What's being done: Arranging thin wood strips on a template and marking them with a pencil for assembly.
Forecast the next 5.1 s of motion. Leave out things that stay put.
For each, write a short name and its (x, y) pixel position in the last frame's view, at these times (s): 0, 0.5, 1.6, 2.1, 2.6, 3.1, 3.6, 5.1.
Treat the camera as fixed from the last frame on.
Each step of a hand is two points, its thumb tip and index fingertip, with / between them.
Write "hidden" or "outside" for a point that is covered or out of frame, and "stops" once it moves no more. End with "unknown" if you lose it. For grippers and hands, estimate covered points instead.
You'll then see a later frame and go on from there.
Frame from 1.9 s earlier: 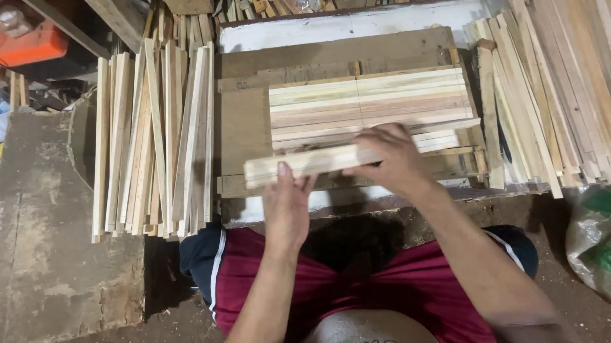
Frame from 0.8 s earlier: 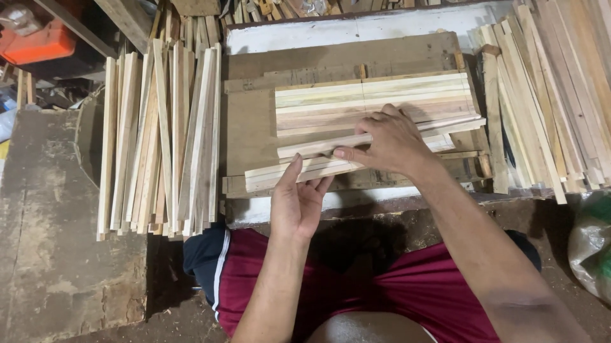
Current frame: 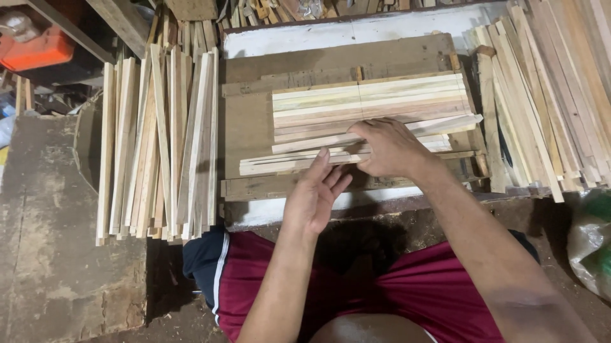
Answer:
bundle of thin wood strips: (342, 154) (294, 147) (287, 155) (315, 157) (319, 163) (320, 164) (325, 164) (325, 168)
left hand: (328, 146)/(327, 154) (246, 128)/(252, 123) (319, 149)/(305, 146) (340, 149)/(330, 142) (345, 153)/(342, 138) (338, 150)/(338, 148) (333, 151)/(329, 149) (318, 158)/(322, 142)
right hand: (365, 165)/(359, 141) (365, 164)/(357, 141) (367, 134)/(373, 114) (366, 143)/(371, 126) (356, 146)/(368, 129) (357, 151)/(361, 135) (383, 135)/(374, 126) (381, 140)/(387, 121)

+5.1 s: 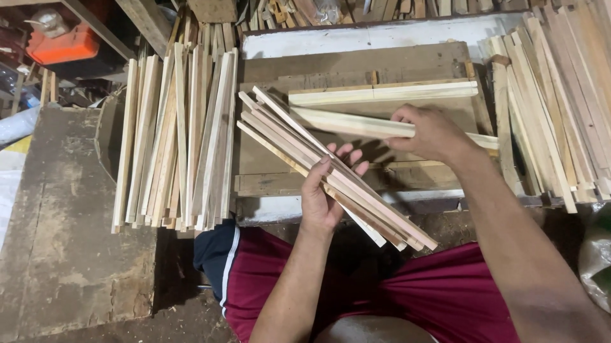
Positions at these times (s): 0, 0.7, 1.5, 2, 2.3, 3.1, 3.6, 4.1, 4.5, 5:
bundle of thin wood strips: (334, 171) (337, 168) (340, 168) (350, 161) (318, 145) (206, 121) (204, 114) (190, 121) (177, 118) (177, 118)
left hand: (328, 161)/(332, 146) (329, 153)/(340, 148) (332, 157)/(344, 148) (378, 160)/(363, 148) (353, 136)/(298, 115) (218, 114)/(196, 92) (217, 116)/(187, 98) (218, 122)/(177, 94) (321, 110)/(344, 107) (444, 140)/(445, 139)
right hand: (391, 146)/(397, 128) (382, 111)/(378, 108) (398, 151)/(403, 147) (365, 174)/(363, 156) (330, 166)/(330, 164) (217, 146)/(222, 146) (229, 134)/(226, 114) (259, 135)/(258, 119) (335, 147)/(328, 123) (530, 164)/(532, 162)

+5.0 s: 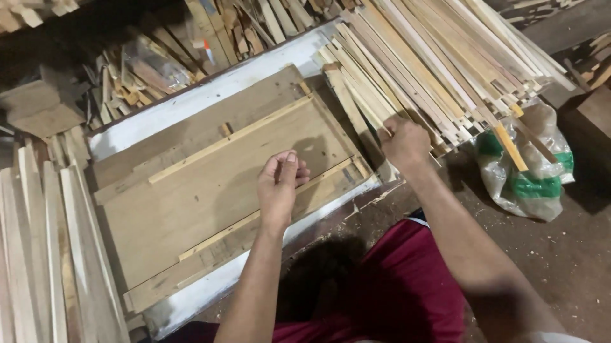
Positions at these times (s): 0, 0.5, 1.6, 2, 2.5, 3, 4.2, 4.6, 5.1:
pale thin wood strip: hidden hidden (366, 101) (244, 164) (244, 195) (248, 197) (256, 187) (255, 187) (262, 188)
left hand: (291, 156)/(296, 153) (290, 160)/(295, 156) (285, 162)/(289, 156) (187, 190)/(149, 190) (173, 232)/(166, 230) (206, 228)/(194, 226) (264, 187)/(260, 188) (258, 178)/(255, 182) (255, 185)/(250, 198)
right hand: (382, 133)/(384, 130) (361, 133)/(364, 124) (388, 121)/(392, 121) (297, 153)/(290, 149) (284, 173)/(286, 173) (307, 161)/(304, 157) (304, 165)/(304, 162) (310, 157)/(308, 155) (308, 164)/(310, 160)

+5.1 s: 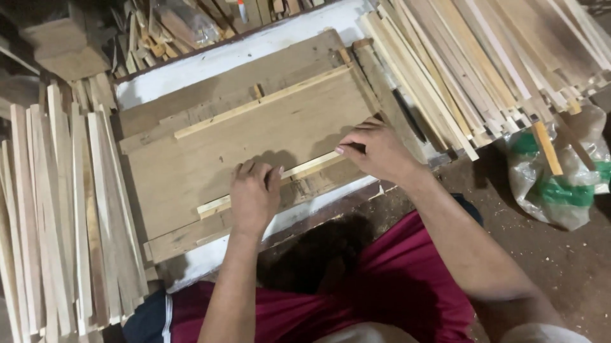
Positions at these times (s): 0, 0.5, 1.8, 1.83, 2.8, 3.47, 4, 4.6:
tan thin wood strip: hidden (419, 79) (272, 150) (272, 150) (288, 165) stops
pale thin wood strip: hidden hidden hidden hidden (411, 83) (366, 57) (277, 152) (286, 160)
left hand: (281, 167)/(274, 179) (324, 155)/(315, 164) (182, 177)/(162, 161) (182, 178)/(167, 164) (289, 167)/(281, 166) (279, 159)/(270, 150) (168, 181)/(169, 175) (255, 175)/(252, 171)
right hand: (338, 152)/(341, 148) (429, 121)/(434, 121) (311, 147)/(310, 138) (311, 147)/(309, 138) (427, 112)/(431, 113) (403, 98)/(402, 93) (317, 145)/(317, 140) (379, 114)/(377, 106)

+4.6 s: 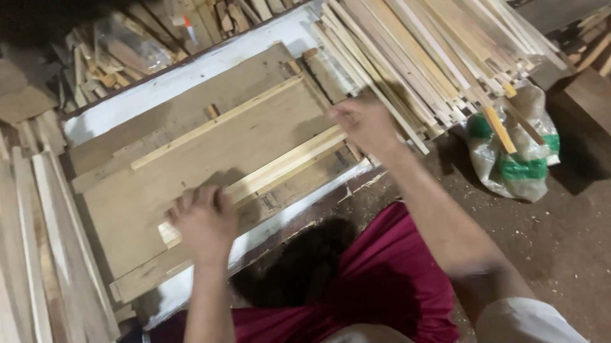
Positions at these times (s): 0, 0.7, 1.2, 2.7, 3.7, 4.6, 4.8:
pale thin wood strip: hidden (364, 84) (270, 121) (252, 170) stops
pale thin wood strip: hidden hidden hidden (361, 78) (224, 166) (248, 166) (248, 166)
left hand: (223, 195)/(219, 193) (274, 173)/(265, 172) (223, 179)/(202, 166) (274, 171)/(265, 164) (136, 214)/(138, 206) (250, 172)/(243, 167) (266, 165)/(258, 158)
right hand: (335, 119)/(332, 112) (380, 107)/(393, 102) (292, 129)/(287, 122) (376, 101)/(390, 98) (250, 156)/(247, 147) (378, 94)/(386, 89) (384, 99)/(395, 94)

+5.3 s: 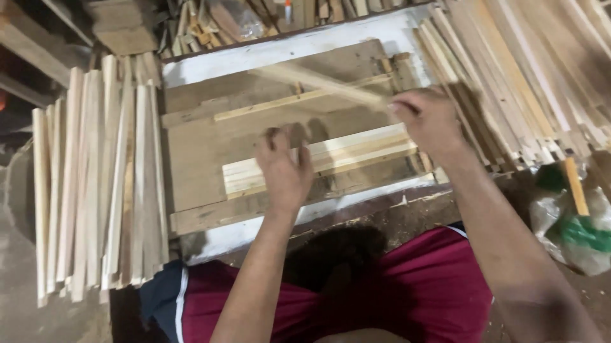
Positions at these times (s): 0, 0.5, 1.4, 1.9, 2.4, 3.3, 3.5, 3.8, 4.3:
pale thin wood strip: (348, 92) (304, 141) (314, 142) stops
pinkish thin wood strip: hidden hidden hidden (492, 83) (489, 89) (305, 129) (309, 133) (311, 134) (320, 137)
left hand: (308, 147)/(294, 129) (211, 152)/(207, 145) (330, 146)/(323, 140) (336, 148)/(330, 143) (358, 144)/(350, 137) (230, 146)/(220, 136) (229, 144)/(231, 147) (256, 144)/(252, 144) (346, 137)/(340, 131)
right hand: (390, 109)/(392, 101) (330, 134)/(334, 133) (500, 110)/(515, 109) (493, 115)/(520, 115) (481, 120)/(499, 120) (334, 124)/(334, 118) (334, 128)/(335, 124) (356, 119)/(358, 118) (488, 114)/(503, 112)

